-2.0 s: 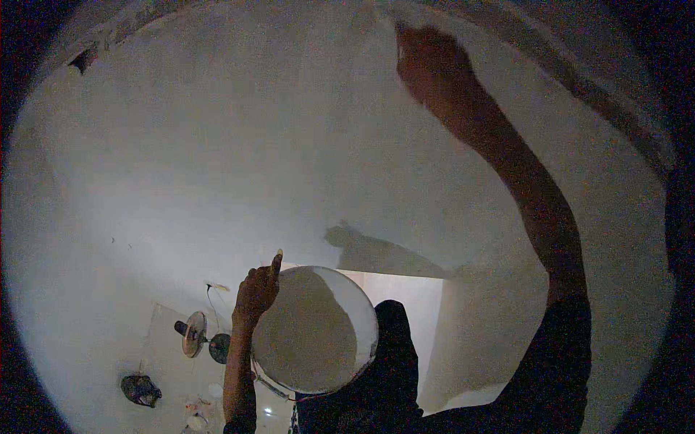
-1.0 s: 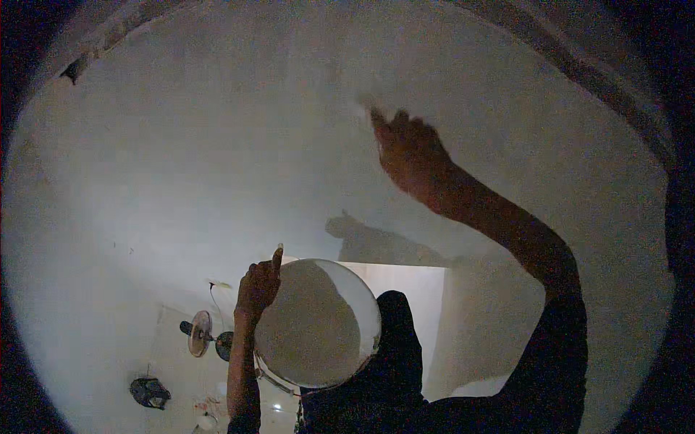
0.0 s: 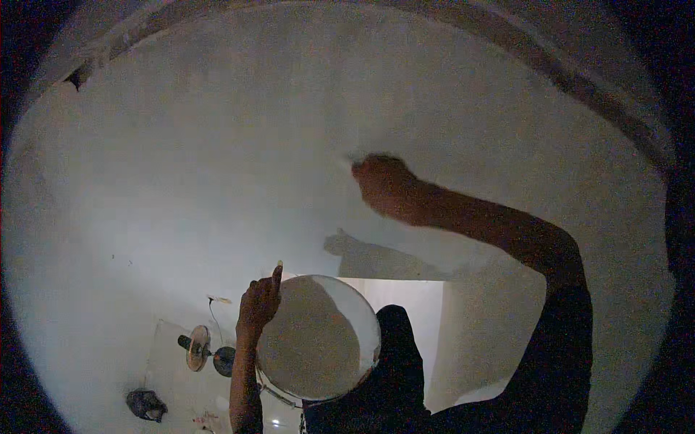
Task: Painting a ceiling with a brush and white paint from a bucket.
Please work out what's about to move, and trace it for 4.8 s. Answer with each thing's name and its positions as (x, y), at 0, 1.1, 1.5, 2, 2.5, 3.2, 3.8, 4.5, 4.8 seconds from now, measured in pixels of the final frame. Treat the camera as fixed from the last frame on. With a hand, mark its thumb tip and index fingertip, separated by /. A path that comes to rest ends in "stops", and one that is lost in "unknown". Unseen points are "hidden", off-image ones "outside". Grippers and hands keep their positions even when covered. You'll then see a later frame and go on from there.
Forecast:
paint brush: (353, 166) (358, 65) (382, 34) (368, 125) (364, 154) (357, 177) (368, 278) (328, 324) (323, 325)
white paint bucket: (317, 337) (318, 341) (319, 342) (320, 343) (320, 343) (320, 344) (322, 341) (315, 313) (306, 315)
left hand: (273, 291)/(275, 264) (273, 294)/(276, 266) (273, 295)/(276, 267) (274, 295)/(277, 268) (274, 295)/(276, 268) (275, 300)/(276, 268) (272, 303)/(272, 269) (272, 287)/(272, 250) (262, 286)/(262, 253)
right hand: (368, 186)/(365, 178) (368, 98)/(365, 82) (394, 44)/(392, 31) (383, 133)/(381, 120) (387, 179)/(375, 157) (370, 210)/(360, 191) (385, 279)/(385, 283) (327, 330)/(331, 314) (323, 332)/(326, 317)

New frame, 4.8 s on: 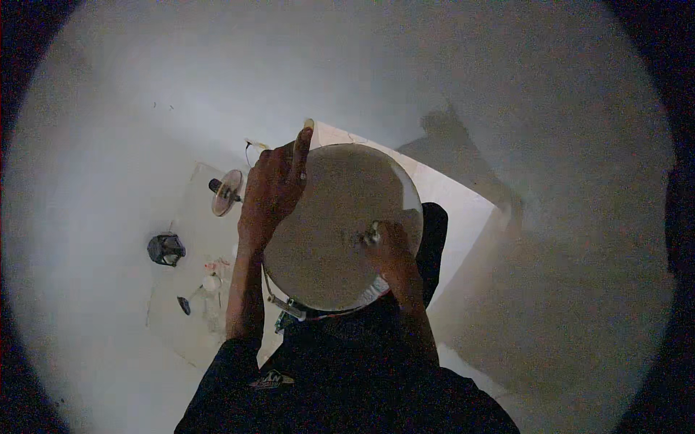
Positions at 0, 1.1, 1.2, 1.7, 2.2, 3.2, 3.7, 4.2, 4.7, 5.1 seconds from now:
paint brush: (367, 237) (419, 164) (419, 161) (455, 150) (404, 156) (541, 86) (488, 7) hidden hidden outside
white paint bucket: (342, 228) (341, 238) (339, 238) (340, 241) (337, 244) (345, 248) stops
right hand: (362, 246)/(374, 227) (436, 143)/(435, 140) (436, 143)/(435, 137) (498, 151)/(490, 138) (416, 146)/(425, 121) (558, 126)/(561, 85) (502, 55)/(483, 28) unknown

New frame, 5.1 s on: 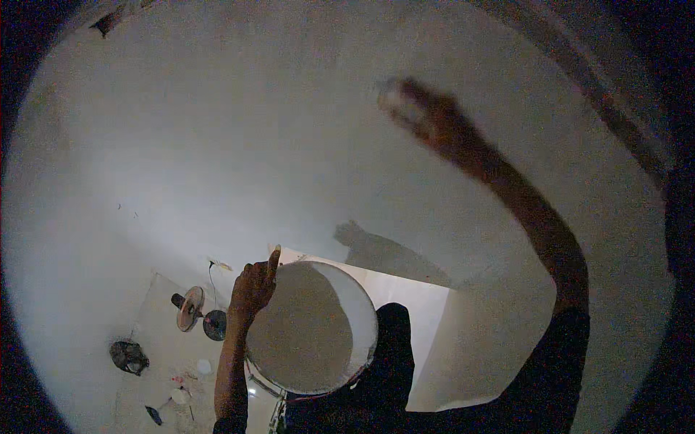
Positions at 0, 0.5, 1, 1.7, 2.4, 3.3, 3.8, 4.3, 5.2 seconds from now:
paint brush: (395, 100) (354, 166) (367, 157) (367, 203) (356, 164) (438, 12) (395, 73) (379, 153) (410, 5)
right hand: (399, 115)/(392, 95) (359, 181)/(354, 163) (370, 189)/(358, 177) (375, 193)/(364, 188) (366, 183)/(348, 172) (430, 21)/(425, 1) (395, 89)/(388, 61) (390, 174)/(375, 157) (388, 53)/(380, 34)

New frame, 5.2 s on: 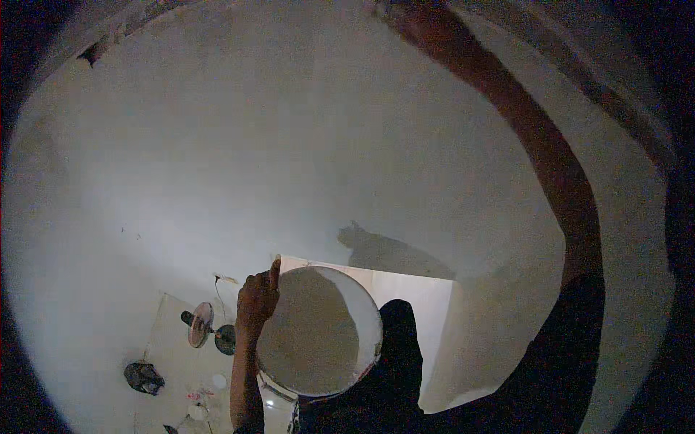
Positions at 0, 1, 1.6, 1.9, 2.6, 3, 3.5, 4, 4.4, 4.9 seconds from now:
paint brush: (383, 10) (355, 318) (336, 322) (334, 323) (356, 293) (360, 286) (360, 275) (361, 275) (386, 256) (361, 273)
right hand: (366, 60)/(357, 42) (346, 318)/(353, 314) (330, 324)/(336, 321) (328, 325)/(336, 320) (364, 282)/(364, 286) (369, 273)/(365, 276) (368, 273)/(367, 267) (372, 272)/(371, 266) (391, 261)/(393, 250) (374, 266)/(375, 258)

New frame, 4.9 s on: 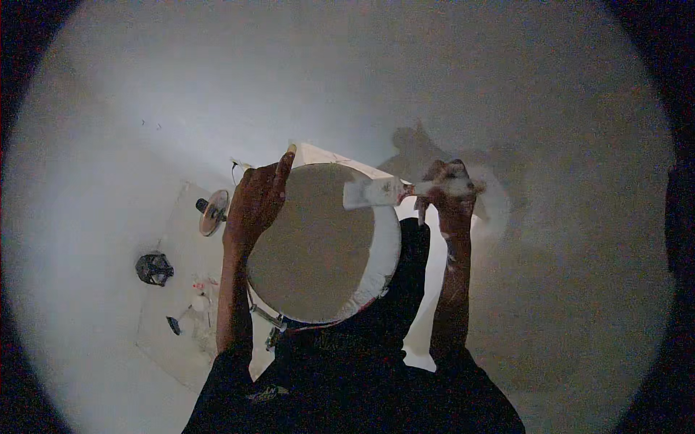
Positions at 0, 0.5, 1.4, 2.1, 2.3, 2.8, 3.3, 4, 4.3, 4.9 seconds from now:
paint brush: (407, 190) (405, 157) (395, 165) (394, 225) (421, 221) (572, 1) hidden hidden hidden hidden
white paint bucket: (324, 243) (322, 245) (328, 250) (328, 254) (331, 249) (333, 244) (332, 245) (329, 251) stops
left hand: (271, 187)/(287, 151) (272, 189)/(290, 151) (286, 190)/(310, 149) (288, 189)/(300, 151) (289, 184)/(296, 149) (287, 179)/(296, 143) (287, 179)/(296, 146) (286, 181)/(296, 149) stops
right hand: (427, 186)/(430, 175) (423, 144)/(425, 137) (403, 154)/(409, 146) (412, 231)/(411, 219) (434, 237)/(431, 218) (581, 3)/(573, 1) unknown

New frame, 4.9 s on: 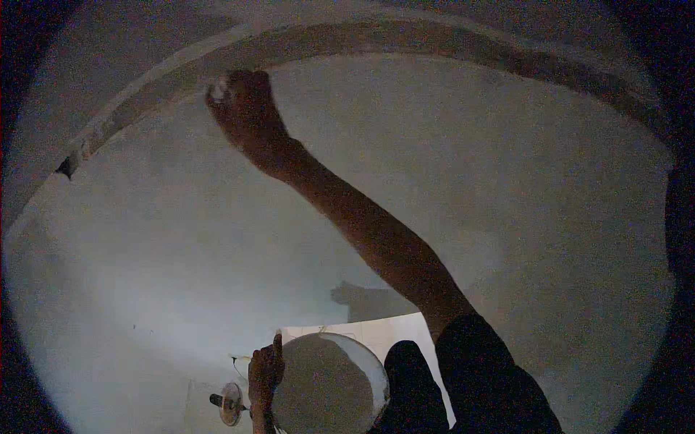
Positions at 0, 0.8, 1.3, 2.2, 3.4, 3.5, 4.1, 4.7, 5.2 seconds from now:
paint brush: (220, 90) (238, 95) (381, 87) (345, 89) (199, 160) (232, 145) (275, 131) (440, 108) (228, 135)
left hand: (277, 358)/(275, 336) (280, 362)/(276, 337) (283, 360)/(280, 337) (282, 361)/(279, 338) (284, 361)/(280, 341) (285, 360)/(282, 341) (289, 358)/(285, 338) (294, 361)/(291, 337) (289, 359)/(288, 338)
right hand: (215, 101)/(222, 94) (236, 109)/(242, 97) (369, 102)/(367, 91) (328, 106)/(329, 94) (204, 167)/(207, 158) (234, 156)/(237, 145) (255, 150)/(255, 144) (421, 103)/(425, 97) (230, 144)/(232, 132)

